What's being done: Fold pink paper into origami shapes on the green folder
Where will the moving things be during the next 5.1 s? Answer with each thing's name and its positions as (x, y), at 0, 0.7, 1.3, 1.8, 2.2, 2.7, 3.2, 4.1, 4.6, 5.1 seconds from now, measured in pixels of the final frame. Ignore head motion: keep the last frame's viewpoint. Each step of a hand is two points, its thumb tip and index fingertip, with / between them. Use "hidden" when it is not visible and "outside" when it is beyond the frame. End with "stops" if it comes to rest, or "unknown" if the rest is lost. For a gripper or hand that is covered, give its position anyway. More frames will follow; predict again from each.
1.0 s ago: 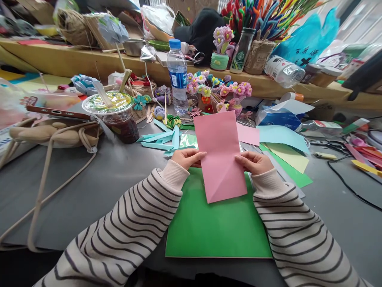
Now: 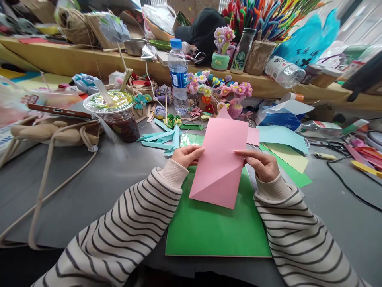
creased pink paper sheet: (220, 162) (222, 156) (223, 158) (226, 208) (215, 200) (211, 196) (218, 204) (223, 197) (226, 199) (222, 204)
left hand: (205, 147)/(205, 150) (207, 150)/(205, 150) (205, 151)/(197, 157) (227, 180)/(227, 177) (215, 175)/(212, 175) (211, 175)/(208, 175) (225, 177)/(224, 178) (191, 174)/(188, 176) (187, 175)/(185, 178) (208, 175)/(205, 173)
right hand: (246, 157)/(236, 154) (232, 159)/(237, 162) (237, 160)/(236, 163) (228, 183)/(227, 187) (235, 180)/(232, 182) (240, 173)/(234, 170) (230, 179)/(228, 181) (243, 176)/(240, 179) (246, 177)/(243, 180) (241, 179)/(239, 180)

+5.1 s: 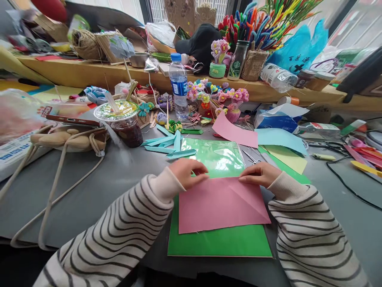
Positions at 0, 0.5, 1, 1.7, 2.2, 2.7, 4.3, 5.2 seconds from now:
creased pink paper sheet: (222, 204) (220, 216) (206, 204) (214, 205) (224, 189) (220, 194) (197, 147) (203, 152)
left hand: (207, 176)/(205, 174) (220, 187)/(218, 190) (204, 181)/(201, 184) (199, 181)/(197, 184) (173, 173)/(174, 176) (194, 171)/(192, 174) (198, 152)/(211, 150) (220, 162)/(220, 156)
right hand: (240, 180)/(239, 182) (225, 186)/(221, 189) (241, 176)/(239, 177) (226, 179)/(226, 182) (238, 171)/(237, 173) (235, 173)/(234, 176) (218, 171)/(207, 156) (218, 173)/(216, 151)

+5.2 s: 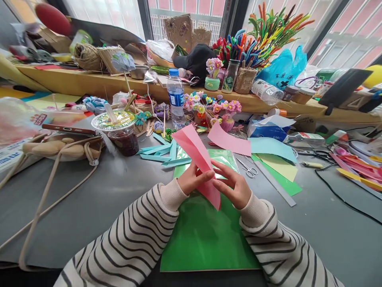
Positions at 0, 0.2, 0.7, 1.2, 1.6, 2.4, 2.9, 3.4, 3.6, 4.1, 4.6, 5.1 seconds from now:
creased pink paper sheet: (199, 161) (201, 161) (203, 173) (193, 186) (197, 189) (197, 189) (201, 189) stops
ruler with pink patterned front and gray back: (274, 182) (274, 182) (274, 182) (262, 176) (264, 172) (253, 165) (235, 161) (228, 158) (229, 159) (231, 163) (237, 181) (244, 202)
left hand: (215, 172)/(216, 165) (215, 169)/(215, 161) (200, 159)/(208, 160) (194, 177)/(186, 159) (216, 212)/(216, 177) unknown
right hand: (213, 183)/(212, 160) (217, 178)/(211, 160) (219, 191)/(217, 157) (249, 171)/(250, 166) (267, 174)/(260, 169) (252, 164)/(252, 161) (231, 161)/(225, 158) (221, 158)/(220, 159) (222, 158)/(221, 160) (221, 164)/(220, 166) (227, 181)/(223, 182) (235, 208)/(227, 206)

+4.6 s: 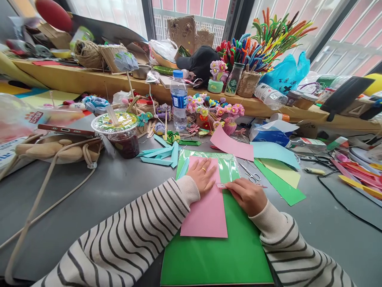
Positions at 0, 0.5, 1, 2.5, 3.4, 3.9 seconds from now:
creased pink paper sheet: (204, 197) (204, 197) (204, 197) (213, 201) stops
ruler with pink patterned front and gray back: (241, 187) (248, 210) (253, 224) (236, 204) (227, 187) (232, 187)
right hand: (230, 187)/(226, 187) (239, 216)/(231, 213) (250, 232)/(240, 236) (228, 179)/(229, 179) (220, 163)/(221, 160) (224, 163)/(223, 158)

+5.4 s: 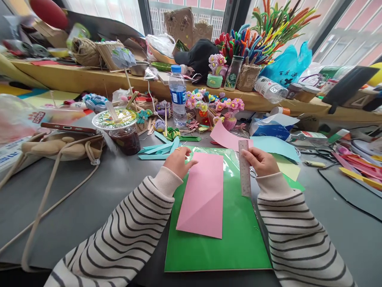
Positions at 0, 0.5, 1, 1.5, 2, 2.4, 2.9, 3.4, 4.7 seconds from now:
creased pink paper sheet: (203, 194) (204, 192) (204, 192) (204, 192) (204, 192) (204, 192) (205, 191) (206, 190) (230, 178)
ruler with pink patterned front and gray back: (245, 168) (235, 160) (237, 163) (240, 180) (247, 204) (250, 226) (262, 183) (264, 186) (281, 195)
left hand: (198, 161)/(192, 154) (221, 191)/(216, 161) (215, 177)/(214, 162) (214, 177)/(214, 162) unknown
right hand: (243, 152)/(243, 158) (226, 157)/(223, 158) (224, 162)/(222, 164) (225, 178)/(224, 178) (231, 207)/(225, 200) (237, 243)/(227, 227) (266, 191)/(256, 181) (258, 184)/(255, 174) (262, 171)/(259, 172)

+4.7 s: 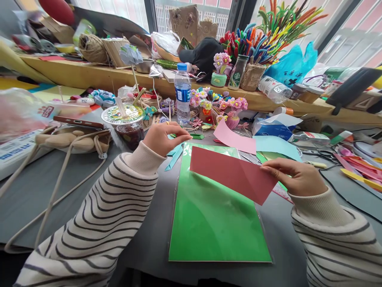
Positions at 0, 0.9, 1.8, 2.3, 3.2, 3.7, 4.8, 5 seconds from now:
creased pink paper sheet: (233, 174) (224, 155) (229, 166) (228, 173) (221, 180) (216, 199) stops
left hand: (194, 138)/(191, 139) (210, 145)/(210, 145) (220, 161)/(222, 168) (225, 162)/(223, 157) (207, 156)/(206, 156) (203, 165)/(201, 166) unknown
right hand: (264, 169)/(261, 169) (240, 154)/(234, 158) (240, 154)/(240, 163) (232, 159)/(233, 168) (243, 161)/(239, 167) (241, 165)/(242, 167) (238, 163)/(237, 164) (238, 163)/(237, 165)

